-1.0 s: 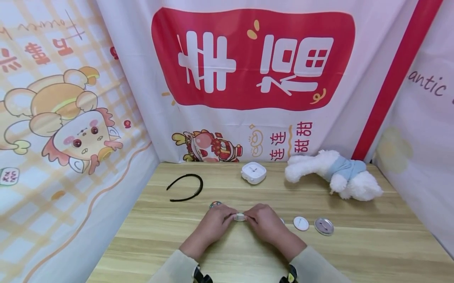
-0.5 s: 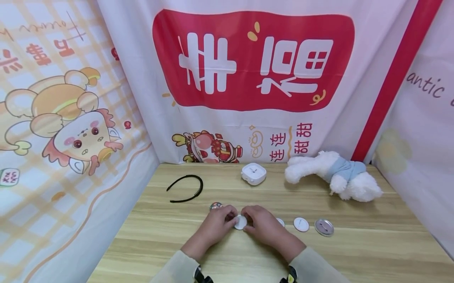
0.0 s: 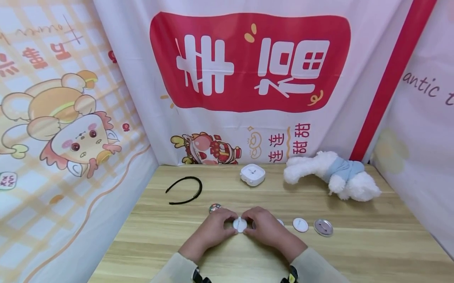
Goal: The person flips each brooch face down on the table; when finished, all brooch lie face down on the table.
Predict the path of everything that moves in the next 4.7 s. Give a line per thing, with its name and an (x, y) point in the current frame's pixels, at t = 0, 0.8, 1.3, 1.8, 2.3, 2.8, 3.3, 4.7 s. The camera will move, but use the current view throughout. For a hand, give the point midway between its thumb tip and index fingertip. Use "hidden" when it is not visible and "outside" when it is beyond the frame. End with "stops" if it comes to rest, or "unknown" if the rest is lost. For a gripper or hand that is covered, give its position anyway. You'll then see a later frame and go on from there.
round brooch with colorful front and white back: (215, 209) (215, 209) (215, 209) (216, 210) (215, 218) (217, 223) (217, 224) (217, 218)
left hand: (235, 224) (234, 225) (218, 208) (214, 209) (214, 217) (214, 225) (215, 224) (212, 215)
right hand: (239, 225) (239, 226) (239, 226) (239, 226) (239, 226) (239, 226) (230, 223) (217, 215)

